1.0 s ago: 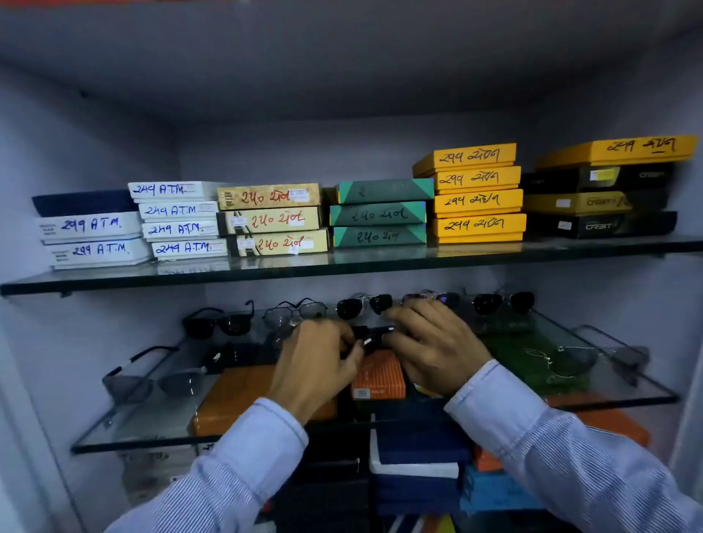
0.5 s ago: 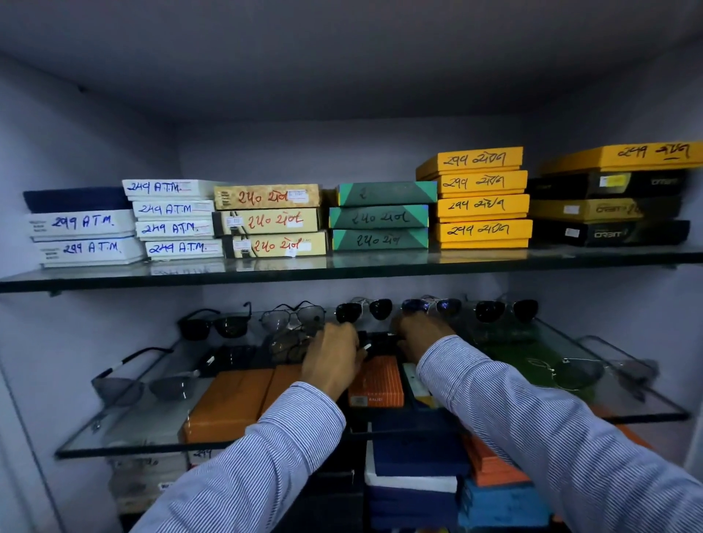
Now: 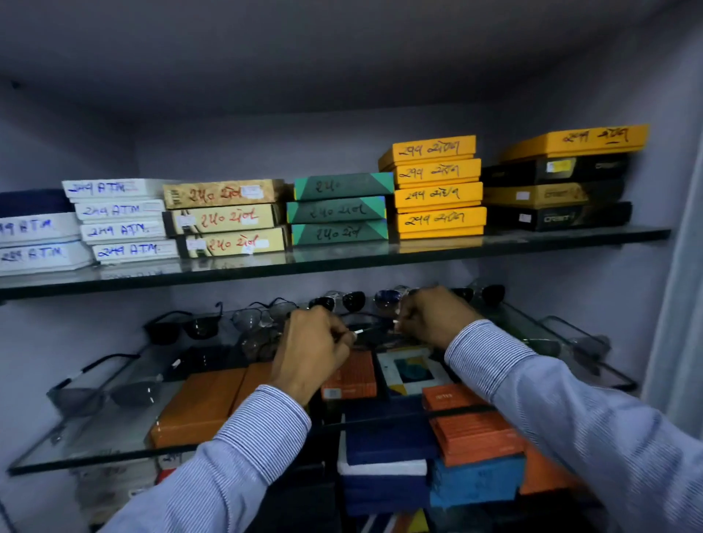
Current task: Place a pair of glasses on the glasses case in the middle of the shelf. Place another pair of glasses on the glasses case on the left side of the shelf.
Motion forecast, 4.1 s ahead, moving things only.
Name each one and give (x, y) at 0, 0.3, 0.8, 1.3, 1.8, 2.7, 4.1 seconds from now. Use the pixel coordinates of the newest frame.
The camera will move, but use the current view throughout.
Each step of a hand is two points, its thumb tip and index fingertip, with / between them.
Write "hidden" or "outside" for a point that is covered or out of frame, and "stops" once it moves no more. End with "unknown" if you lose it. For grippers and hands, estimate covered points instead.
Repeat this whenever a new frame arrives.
black-framed glasses with grey lenses: (373, 334) (423, 355) (446, 364) (452, 365) hidden hidden hidden
brown-tinted sunglasses: hidden (309, 348) (309, 348) (309, 348) (302, 339) (322, 363) (334, 380)
thin metal-framed glasses: (260, 344) (260, 344) (260, 344) (260, 344) hidden hidden (283, 340)
left hand: (348, 331)/(347, 333) (380, 335)/(377, 337) (400, 341)/(401, 341) (405, 337)/(403, 342) (281, 342)/(282, 340) (307, 343)/(293, 344) (241, 328)/(240, 326)
right hand: (399, 328)/(403, 330) (448, 332)/(460, 323) (479, 339)/(491, 329) (481, 339)/(493, 319) (344, 318)/(342, 306) (357, 329)/(364, 321) (321, 318)/(325, 303)

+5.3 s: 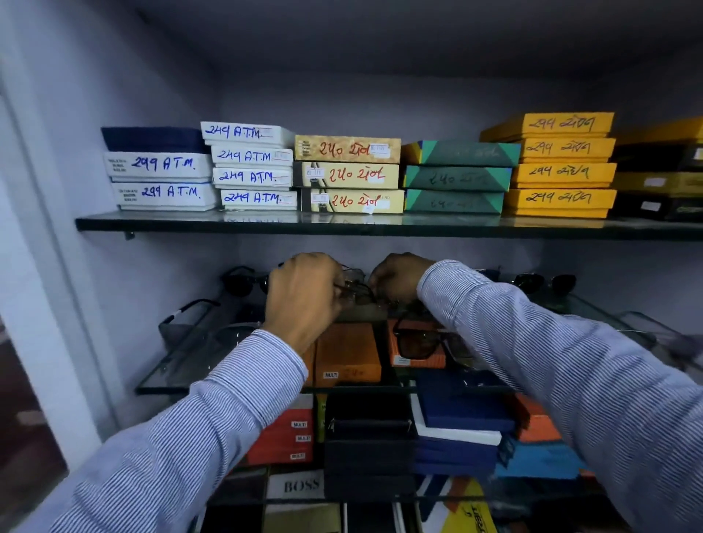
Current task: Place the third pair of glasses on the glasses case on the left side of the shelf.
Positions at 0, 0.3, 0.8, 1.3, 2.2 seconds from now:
thin metal-framed glasses: (356, 299) (356, 303) (361, 310) (343, 322) (332, 327)
left hand: (336, 289)/(337, 278) (323, 297)/(329, 291) (338, 311)/(329, 306) (315, 306)/(310, 295) (290, 300)/(285, 291)
right hand: (375, 288)/(368, 295) (374, 290)/(373, 289) (387, 284)/(384, 289) stops

